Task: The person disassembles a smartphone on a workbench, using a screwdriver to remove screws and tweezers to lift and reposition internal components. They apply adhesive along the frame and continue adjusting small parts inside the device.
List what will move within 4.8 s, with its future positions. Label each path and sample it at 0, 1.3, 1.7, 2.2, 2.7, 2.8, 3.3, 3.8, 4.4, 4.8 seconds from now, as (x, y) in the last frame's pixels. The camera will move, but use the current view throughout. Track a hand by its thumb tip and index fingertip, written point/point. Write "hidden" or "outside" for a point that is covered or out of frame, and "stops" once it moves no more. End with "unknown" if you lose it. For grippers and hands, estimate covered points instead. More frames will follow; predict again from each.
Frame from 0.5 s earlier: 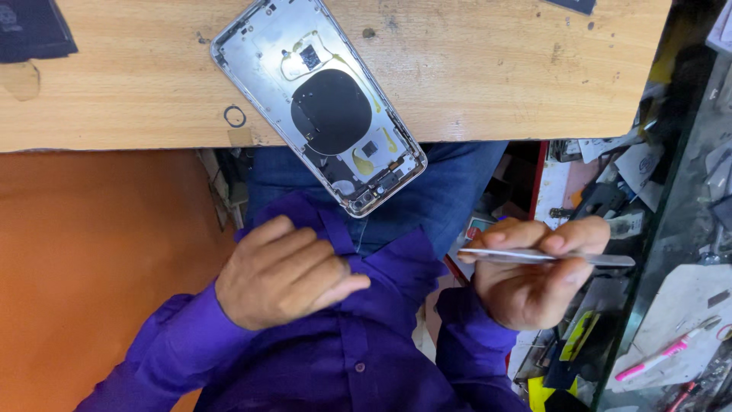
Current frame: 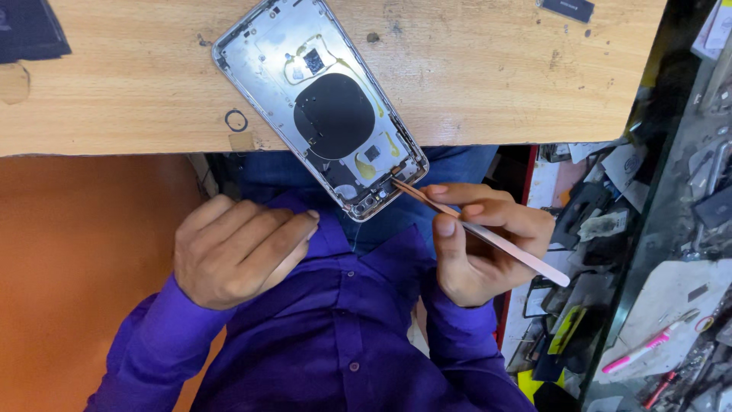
silver smartphone rear housing: (321, 104) (331, 81) (325, 79) (330, 80) (329, 78) (330, 76) (338, 79) stops
metal tweezers: (480, 232) (516, 202) (504, 214) (549, 158) (547, 147) (544, 147) (540, 153) (529, 174) (512, 207) (505, 204)
small black flex cable component: (385, 187) (411, 156) (402, 160) (411, 159) (412, 157) (413, 158) hidden hidden hidden hidden
left hand: (307, 224)/(306, 217) (341, 181)/(327, 141) (386, 172)/(377, 157) (406, 205)/(385, 146) (396, 172)/(388, 150) (397, 168)/(391, 153) (426, 145)/(416, 134) (423, 149)/(411, 139) (415, 148)/(405, 137) (416, 145)/(404, 140)
right hand: (445, 211)/(486, 214) (485, 184)/(521, 183) (484, 196)/(519, 193) (520, 130)/(545, 144) (525, 127)/(544, 137) (526, 128)/(543, 138) (518, 131)/(536, 141) (496, 151)/(527, 160) (472, 171)/(515, 184) (465, 170)/(510, 182)

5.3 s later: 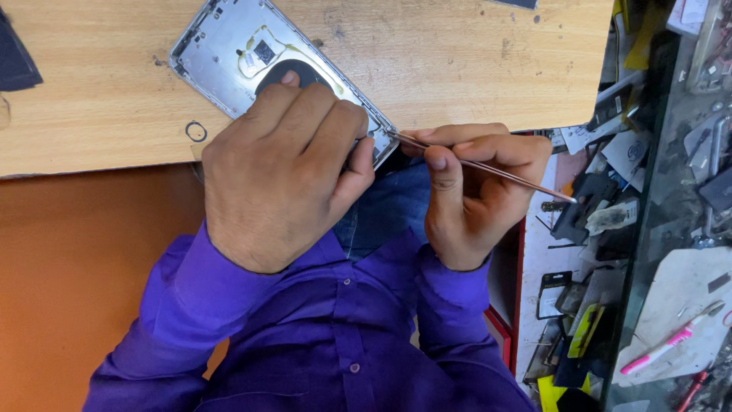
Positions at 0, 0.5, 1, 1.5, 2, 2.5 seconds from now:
silver smartphone rear housing: (285, 87) (283, 85) (281, 86) (248, 103) (248, 103) (250, 93)
metal tweezers: (480, 166) (487, 169) (519, 195) (466, 207) (474, 217) (401, 190)
small black flex cable component: hidden hidden (326, 154) (6, 34) outside outside
left hand: (365, 138)/(346, 133) (365, 137)/(346, 131) (344, 141)/(327, 131) outside (297, 241)/(281, 240) (334, 201)/(325, 201)
right hand: (434, 149)/(473, 151) (434, 149)/(478, 152) (502, 180)/(526, 179) (449, 187)/(468, 191) (450, 202)/(455, 196) (352, 189)/(418, 135)

